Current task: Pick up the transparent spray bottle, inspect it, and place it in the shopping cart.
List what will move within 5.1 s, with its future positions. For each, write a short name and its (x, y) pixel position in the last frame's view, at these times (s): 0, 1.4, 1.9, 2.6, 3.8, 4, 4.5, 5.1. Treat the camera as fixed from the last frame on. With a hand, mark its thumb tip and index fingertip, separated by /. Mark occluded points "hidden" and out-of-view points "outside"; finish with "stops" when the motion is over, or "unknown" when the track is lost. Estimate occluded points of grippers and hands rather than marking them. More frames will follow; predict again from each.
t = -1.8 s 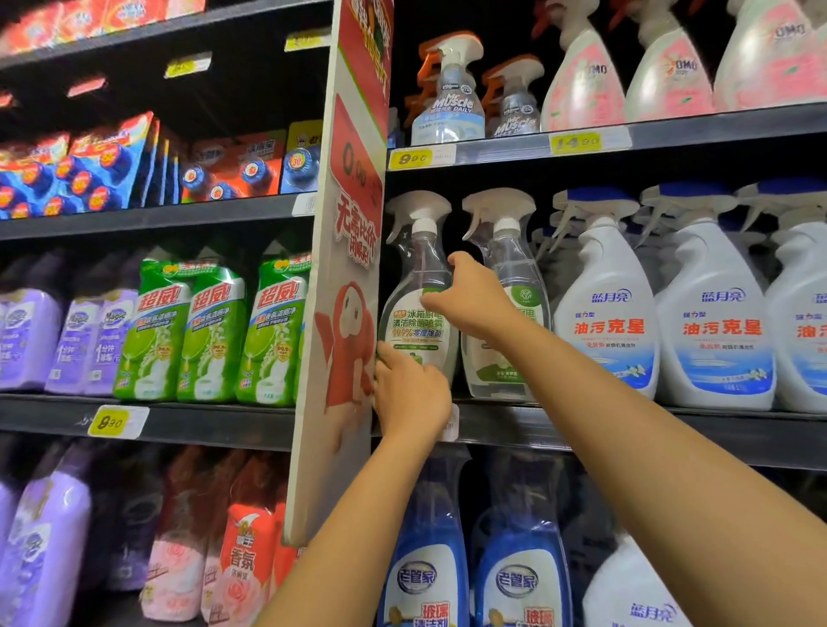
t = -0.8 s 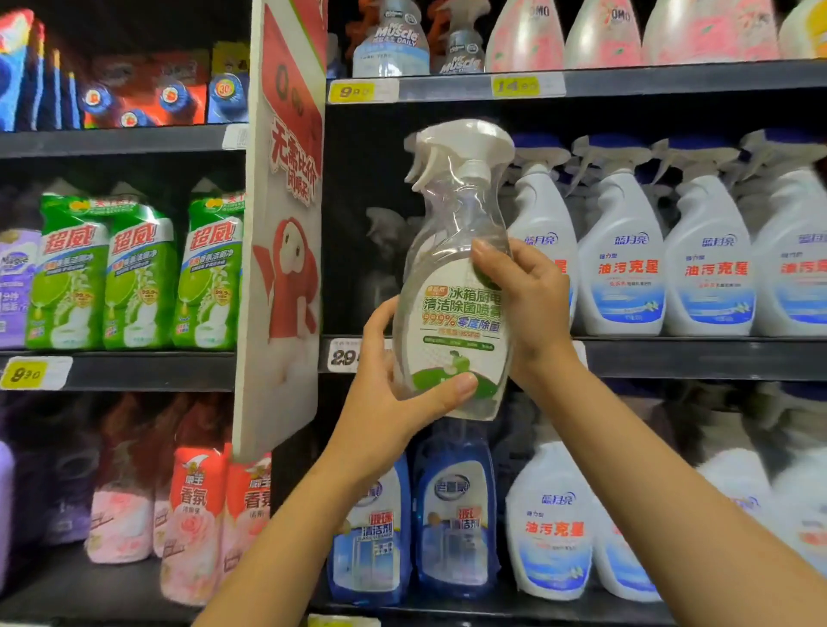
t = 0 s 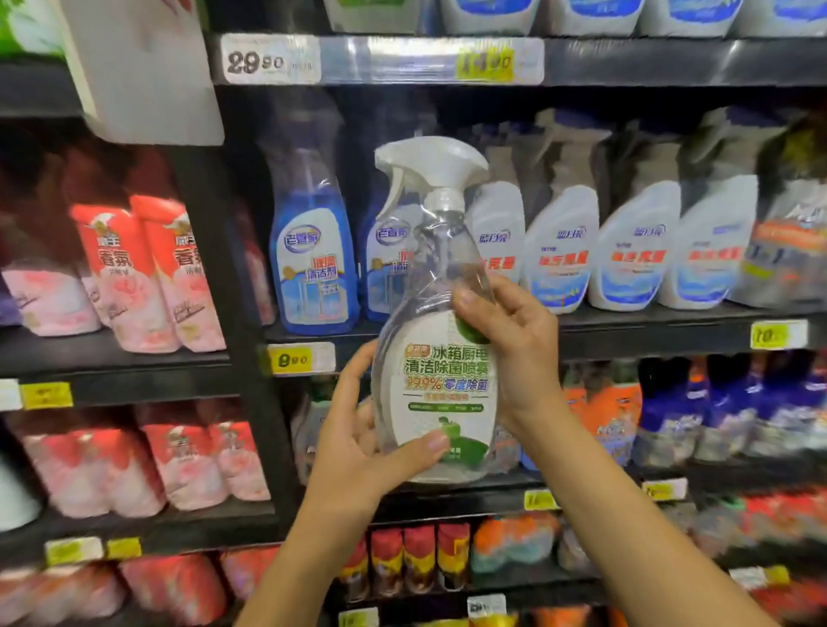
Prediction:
transparent spray bottle with green label: (437, 330) (478, 348) (455, 346) (443, 363) (452, 429) (454, 432) (481, 437) (491, 441)
left hand: (446, 451)/(391, 347) (505, 459)/(451, 382) (478, 433)/(416, 338) (468, 461)/(413, 356) (415, 462)/(401, 408) (421, 469)/(408, 407) (486, 525)/(469, 436) (487, 496)/(497, 455)
right hand: (451, 301)/(448, 281) (477, 323)/(456, 309) (470, 360)/(456, 318) (449, 421)/(451, 349) (524, 478)/(511, 374) (523, 472)/(519, 388) (532, 260)/(523, 259) (508, 326)/(480, 268)

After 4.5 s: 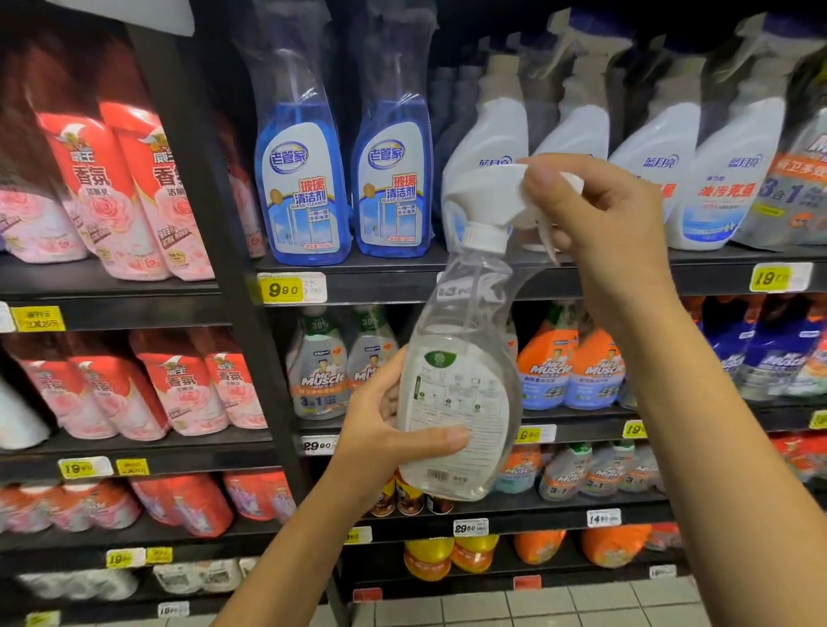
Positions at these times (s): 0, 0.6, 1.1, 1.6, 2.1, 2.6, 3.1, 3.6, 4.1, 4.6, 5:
transparent spray bottle with green label: (465, 356) (476, 359) (486, 301) (459, 271) (423, 296) (434, 277) (421, 333) (421, 301) (404, 257) (405, 171) outside
left hand: (467, 438)/(455, 359) (466, 405)/(481, 374) (443, 318)/(482, 320) (444, 319)/(470, 321) (398, 279)/(449, 262) (380, 229)/(456, 275) (402, 335)/(426, 286) (401, 357)/(382, 267) (392, 338)/(367, 280) (445, 320)/(331, 178) (374, 78)/outside
right hand: (529, 170)/(519, 169) (498, 240)/(475, 190) (495, 184)/(524, 150) (436, 136)/(501, 83) (428, 220)/(436, 220) (428, 276)/(415, 301) (422, 262)/(403, 269) (434, 238)/(428, 208) (408, 302)/(461, 181) (401, 205)/(445, 132) outside

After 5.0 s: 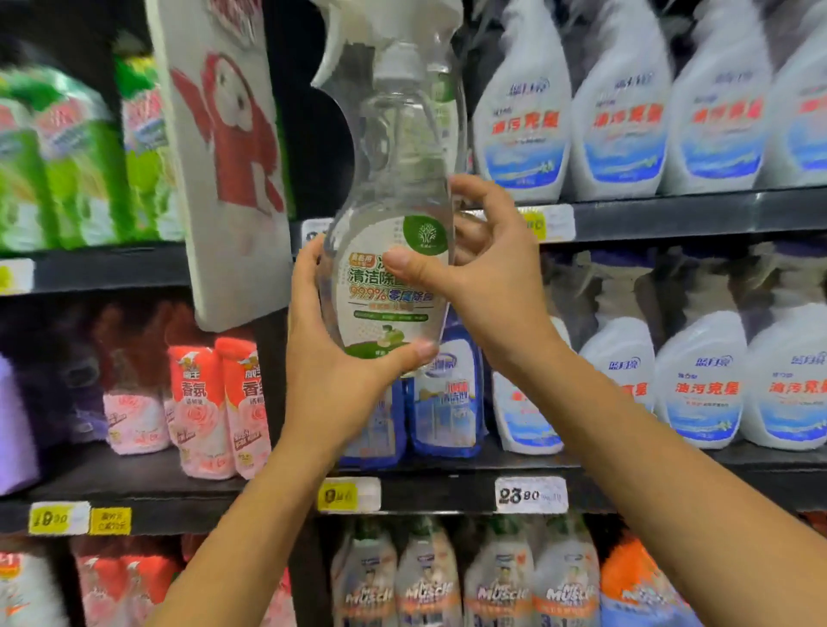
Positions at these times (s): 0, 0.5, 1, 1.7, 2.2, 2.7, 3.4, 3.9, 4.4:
transparent spray bottle with green label: (392, 220) (330, 72) (333, 68) (339, 67) (349, 75) (351, 71) (348, 104) (331, 108) (341, 91)
transparent spray bottle with green label: (447, 110) (447, 110) (447, 110) (429, 103) (459, 104) (479, 99) (522, 126) (521, 164) (504, 244)
left hand: (433, 348)/(333, 236) (388, 194)/(268, 106) (401, 190)/(274, 98) (401, 183)/(280, 91) (407, 180)/(289, 83) (409, 172)/(300, 79) (392, 183)/(300, 129) (371, 185)/(291, 141) (453, 259)/(443, 228)
right hand: (386, 261)/(436, 194) (332, 111)/(358, 48) (331, 102)/(368, 47) (402, 100)/(451, 73) (435, 73)/(477, 45) (467, 58)/(507, 31) (513, 99)/(540, 66) (534, 137)/(544, 107) (511, 222)/(521, 198)

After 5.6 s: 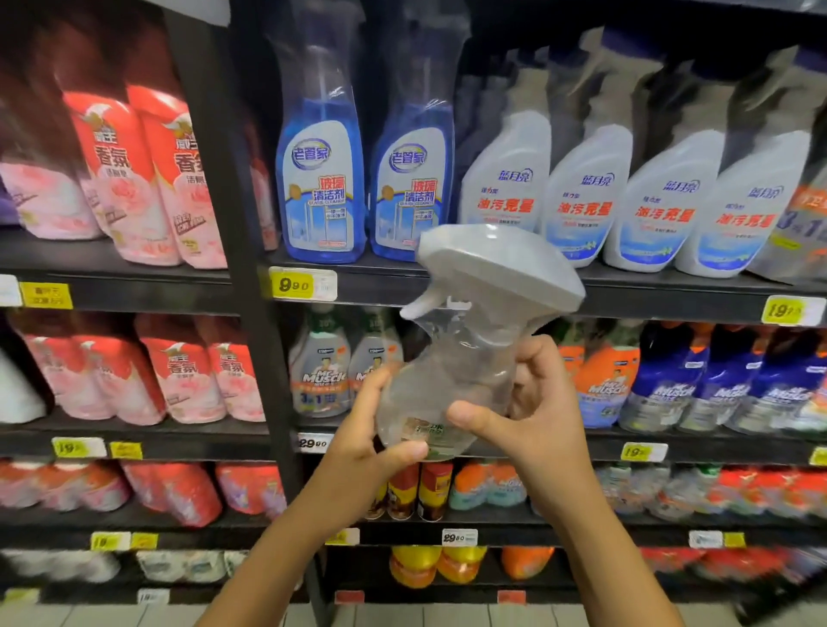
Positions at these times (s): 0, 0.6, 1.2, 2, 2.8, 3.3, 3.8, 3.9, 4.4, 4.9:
transparent spray bottle with green label: (455, 362) (446, 375) (447, 378) (499, 387) (457, 310) (483, 300) (441, 275) (438, 286) (456, 323) (447, 325)
left hand: (430, 444)/(414, 361) (407, 408)/(407, 360) (427, 426)/(427, 386) (471, 490)/(478, 421) (469, 433)/(469, 359) (472, 358)/(475, 344) (425, 295)/(398, 267) (423, 293)/(397, 272) (419, 289)/(449, 307) (409, 289)/(435, 301)
right hand: (449, 415)/(486, 362) (568, 345)/(498, 305) (479, 354)/(463, 352) (468, 234)/(440, 230) (476, 190)/(492, 174) (491, 226)/(475, 271) (492, 307)/(471, 274) (494, 322)/(469, 287) (488, 272)/(486, 309) (477, 282)/(462, 310)

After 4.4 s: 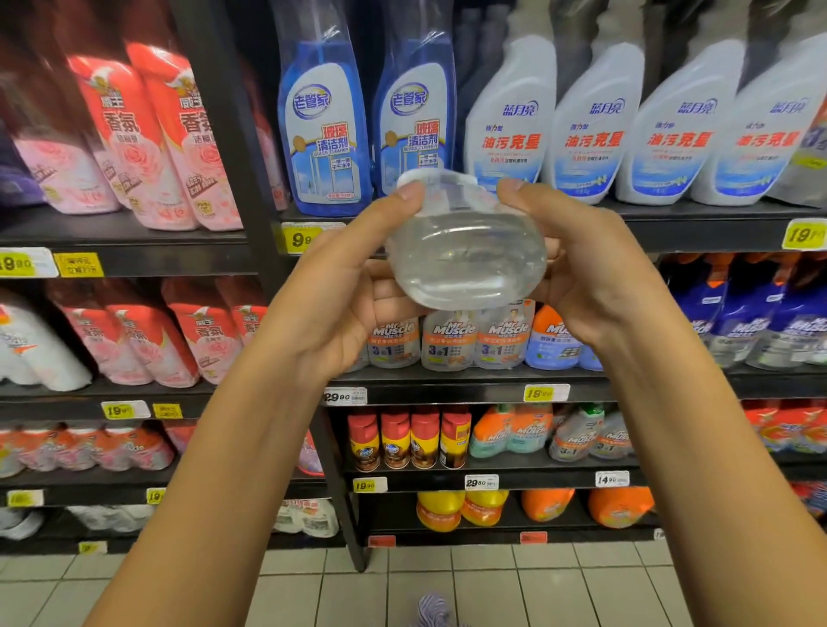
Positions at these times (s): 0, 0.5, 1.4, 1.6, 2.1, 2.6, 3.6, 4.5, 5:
transparent spray bottle with green label: (461, 243) (453, 248) (447, 225) (443, 222) (441, 191) (404, 194) (429, 210) (609, 270) outside
left hand: (423, 207)/(453, 226) (414, 211)/(441, 224) (412, 213)/(432, 213) (407, 222)/(419, 209) (407, 246)/(408, 192) (459, 293)/(426, 236) (441, 309)/(413, 223) (588, 321)/(605, 304) outside
right hand: (491, 194)/(490, 229) (481, 204)/(467, 233) (455, 278)/(483, 193) (484, 297)/(497, 200) (476, 332)/(500, 207) (435, 369)/(452, 230) (426, 132)/(412, 142) (640, 226)/(636, 220) outside

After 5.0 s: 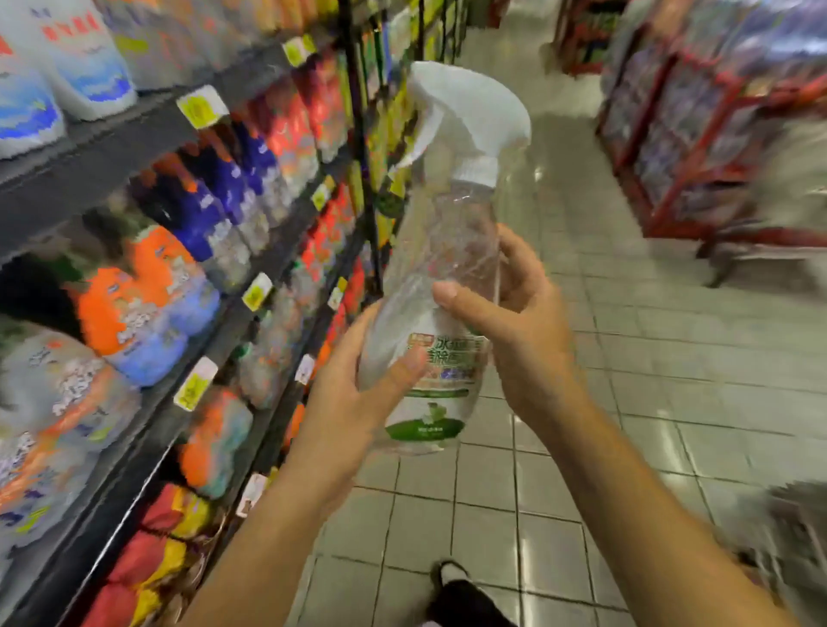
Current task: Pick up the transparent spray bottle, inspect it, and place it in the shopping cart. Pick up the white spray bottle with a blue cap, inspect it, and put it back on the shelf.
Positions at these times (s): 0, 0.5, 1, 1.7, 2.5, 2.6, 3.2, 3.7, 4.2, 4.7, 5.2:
transparent spray bottle with green label: (437, 291) outside outside outside outside outside outside outside outside hidden hidden
left hand: (425, 349)/(414, 295) outside outside outside outside outside outside outside outside (403, 501)/(416, 486) (110, 573)/(132, 533)
right hand: (436, 290)/(457, 235) outside outside outside outside outside outside outside outside (563, 400)/(558, 406) (278, 377)/(276, 389)

